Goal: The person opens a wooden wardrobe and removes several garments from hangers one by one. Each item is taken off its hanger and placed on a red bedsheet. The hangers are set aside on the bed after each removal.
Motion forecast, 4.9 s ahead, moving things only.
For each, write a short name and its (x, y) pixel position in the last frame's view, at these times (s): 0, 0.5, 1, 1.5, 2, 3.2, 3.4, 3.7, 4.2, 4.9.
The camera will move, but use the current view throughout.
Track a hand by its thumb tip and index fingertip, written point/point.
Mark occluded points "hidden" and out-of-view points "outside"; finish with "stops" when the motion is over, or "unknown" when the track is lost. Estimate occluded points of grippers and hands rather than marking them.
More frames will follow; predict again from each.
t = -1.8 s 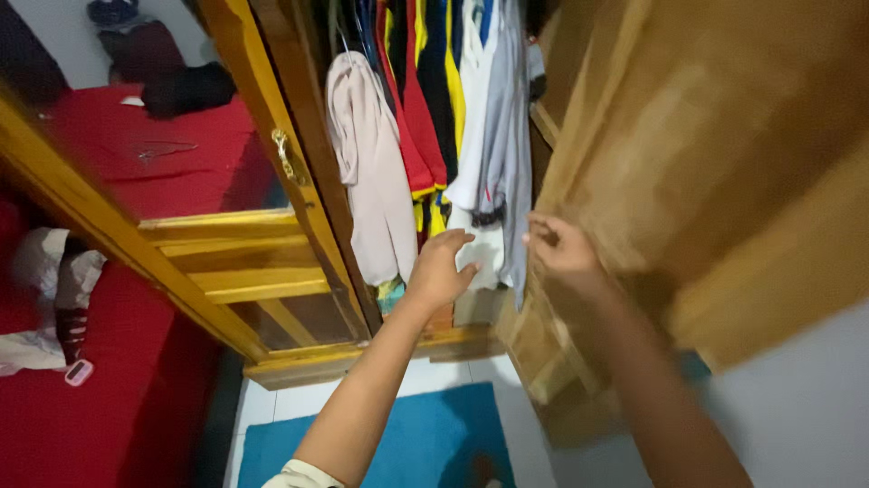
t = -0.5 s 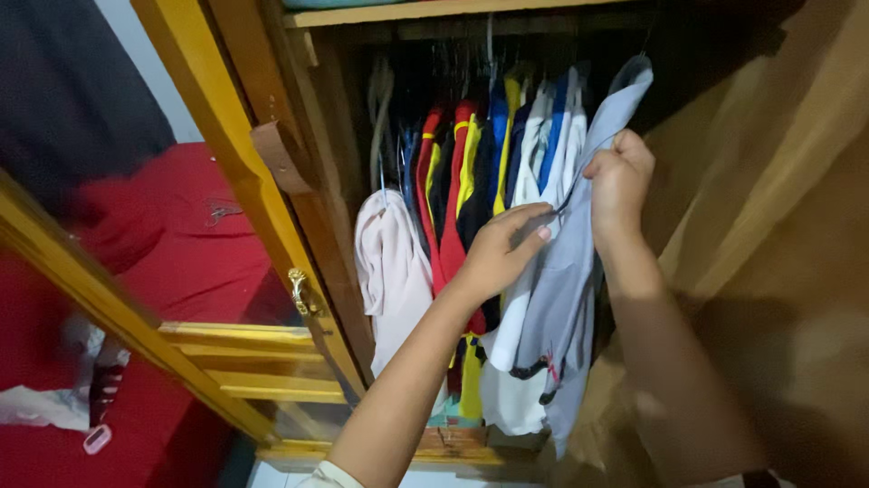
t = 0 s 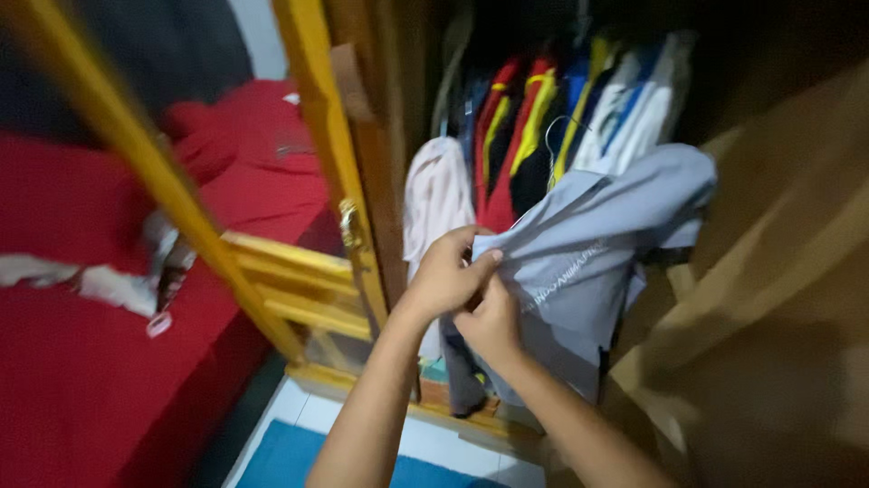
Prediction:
gray shirt with logo: (584, 271) (382, 384) outside outside outside outside hidden hidden hidden hidden
thin white wire hanger: (559, 163) (364, 266) outside outside outside outside outside outside outside outside
left hand: (498, 256)/(493, 240) (271, 353)/(272, 338) outside outside outside unknown
right hand: (450, 295)/(465, 273) (402, 318)/(410, 309) outside outside outside outside outside outside outside outside

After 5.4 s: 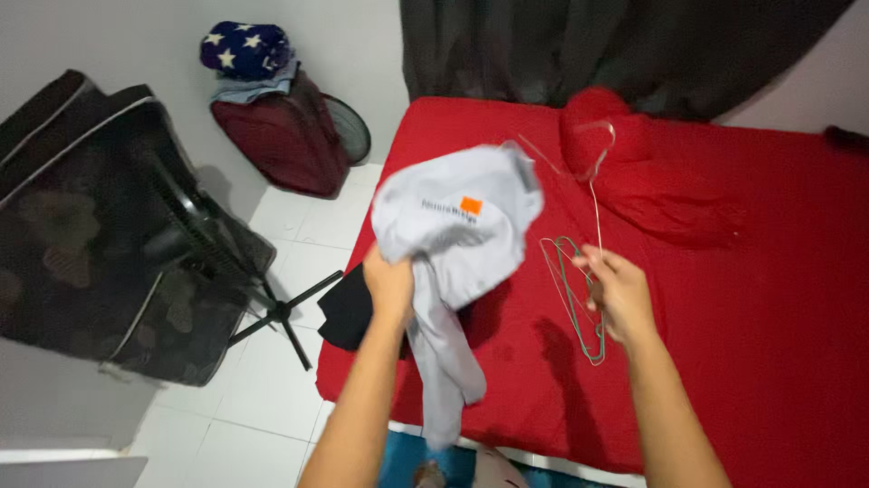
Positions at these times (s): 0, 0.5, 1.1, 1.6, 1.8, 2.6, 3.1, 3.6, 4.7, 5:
gray shirt with logo: (448, 251) (429, 264) (444, 275) stops
thin white wire hanger: (587, 203) (610, 300) (579, 278) stops
left hand: (406, 249)/(404, 235) (483, 285)/(464, 256) (516, 315)/(506, 292) (569, 323)/(571, 296) (598, 345)/(606, 318) outside outside unknown
right hand: (594, 257)/(585, 251) (627, 344)/(620, 328) (621, 310)/(620, 298) (642, 331)/(649, 317) (665, 364)/(677, 349) outside outside unknown

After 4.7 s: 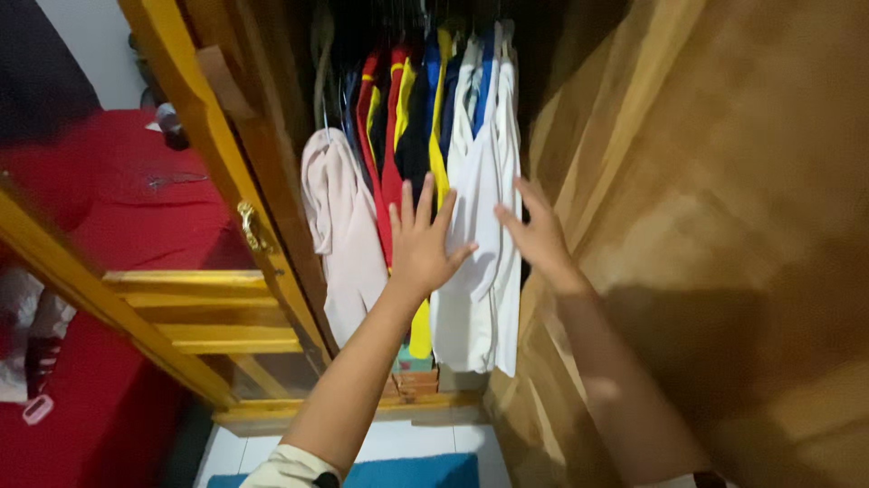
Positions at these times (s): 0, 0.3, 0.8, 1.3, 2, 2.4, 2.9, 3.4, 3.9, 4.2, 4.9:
white shirt: (500, 285) (500, 285) (538, 253) (525, 272) (466, 277) (335, 400) outside outside outside outside outside
cream plastic hanger: hidden hidden (537, 59) (547, 95) (407, 229) (234, 376) outside outside hidden hidden outside
left hand: (475, 249)/(452, 191) (498, 175)/(492, 123) (507, 173)/(507, 130) (500, 172)/(501, 131) (392, 280)/(394, 286) (190, 444)/(184, 432) outside unknown
right hand: (497, 210)/(515, 180) (512, 114)/(513, 107) (546, 99)/(544, 86) (530, 172)/(544, 135) (377, 348)/(391, 272) (283, 391)/(273, 339) outside outside unknown

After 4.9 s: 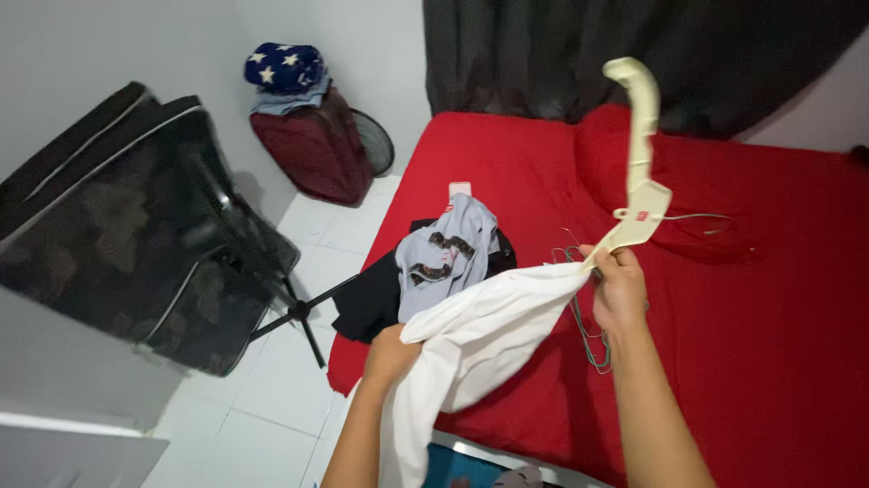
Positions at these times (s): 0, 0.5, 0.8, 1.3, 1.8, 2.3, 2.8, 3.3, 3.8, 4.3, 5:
white shirt: (462, 339) (493, 306) (489, 317) (487, 325) (475, 321) (443, 279) (443, 288) (437, 273) stops
cream plastic hanger: (641, 210) (681, 259) (717, 223) (643, 286) (599, 288) stops
left hand: (419, 334)/(416, 332) (479, 313)/(470, 305) (482, 307)/(472, 292) (496, 305)/(487, 279) (476, 307)/(466, 285) (400, 213)/(389, 194) (425, 264)/(414, 241) (561, 342)/(576, 304) outside outside unknown
right hand: (602, 250)/(597, 241) (621, 271)/(615, 264) (657, 246)/(656, 243) (640, 312)/(639, 314) (597, 313)/(597, 303) (453, 283)/(471, 253) (492, 282)/(508, 266) (612, 372)/(645, 356) outside outside unknown

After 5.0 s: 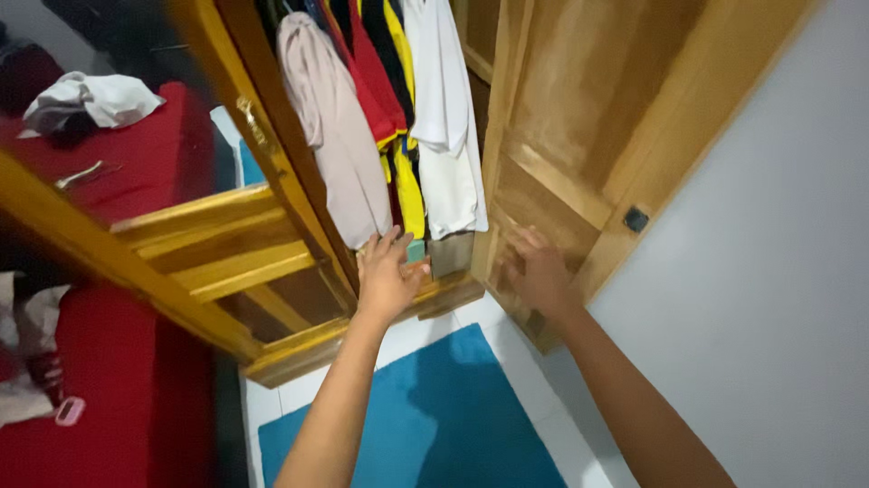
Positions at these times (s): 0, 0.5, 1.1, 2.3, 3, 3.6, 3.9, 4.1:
white collared shirt: (441, 108) (441, 108) (474, 137) (450, 144) (336, 389) outside outside outside
thin white wire hanger: hidden hidden hidden (426, 25) (314, 335) outside outside outside
left hand: (426, 270)/(411, 235) (462, 134)/(445, 102) (502, 23)/outside (422, 97)/(418, 103) (300, 404)/(293, 405) outside outside outside
right hand: (501, 263)/(507, 234) (502, 113)/(503, 93) outside (448, 161)/(427, 123) (347, 314)/(332, 311) outside outside outside

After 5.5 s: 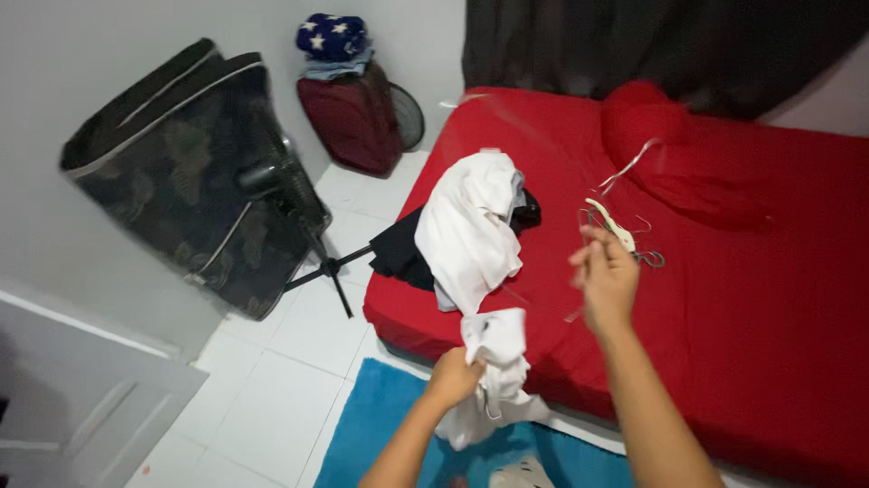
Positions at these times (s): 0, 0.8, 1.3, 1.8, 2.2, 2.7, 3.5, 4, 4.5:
white collared shirt: (492, 373) (460, 146) (475, 207) (475, 207) (475, 207) (475, 207) (475, 207) (475, 207) hidden
thin white wire hanger: (570, 190) (653, 177) (635, 178) (592, 219) (597, 239) (602, 243) (602, 243) (602, 243) hidden
left hand: (484, 364)/(480, 362) (455, 61)/(452, 57) (565, 182)/(545, 166) (562, 160)/(571, 162) (583, 203)/(564, 198) (565, 239)/(552, 232) (620, 300)/(636, 269) outside/(783, 474) outside
right hand: (594, 244)/(584, 232) (573, 215)/(560, 217) (592, 223)/(582, 226) (609, 283)/(647, 247) (615, 298)/(630, 290) (617, 275)/(662, 268) (647, 315)/(693, 304) outside outside

